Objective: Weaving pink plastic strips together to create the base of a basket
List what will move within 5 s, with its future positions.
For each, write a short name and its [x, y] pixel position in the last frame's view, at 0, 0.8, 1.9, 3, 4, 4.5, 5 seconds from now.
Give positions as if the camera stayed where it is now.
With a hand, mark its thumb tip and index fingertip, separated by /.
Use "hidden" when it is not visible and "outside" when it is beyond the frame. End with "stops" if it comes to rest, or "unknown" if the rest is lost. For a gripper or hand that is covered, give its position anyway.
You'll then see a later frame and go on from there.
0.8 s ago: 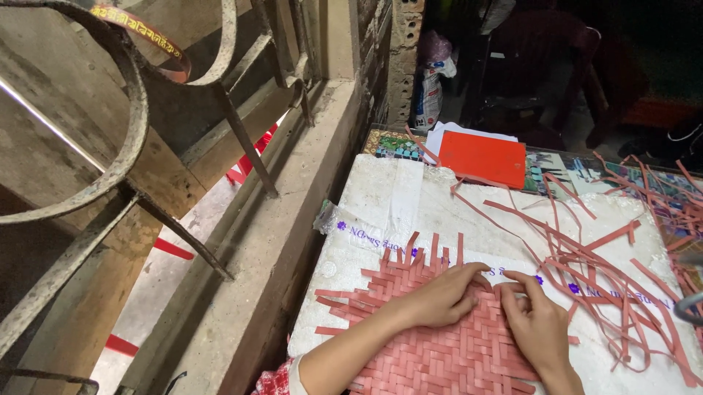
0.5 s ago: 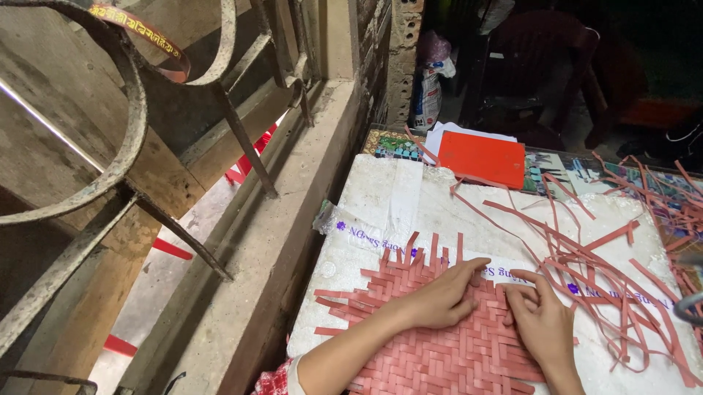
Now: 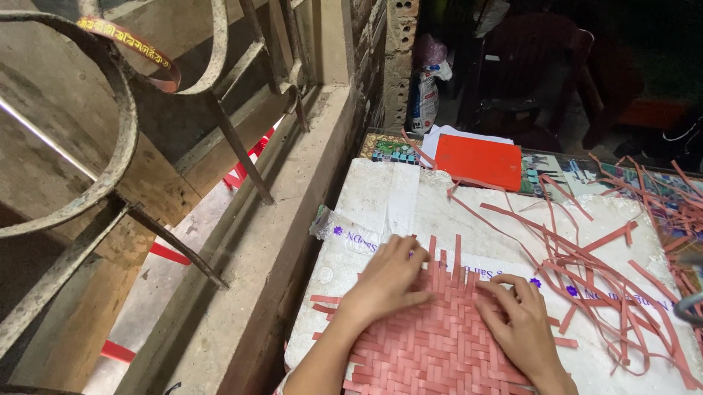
left hand: [432, 299]/[424, 266] [423, 332]/[422, 264] [426, 332]/[423, 270] [424, 336]/[427, 270] [424, 334]/[422, 270] [463, 312]/[473, 259] [462, 337]/[476, 279]
right hand: [479, 304]/[479, 285] [468, 312]/[477, 286] [469, 310]/[482, 291] [471, 310]/[480, 287] [471, 309]/[480, 286] [473, 314]/[480, 286] [497, 329]/[490, 300]

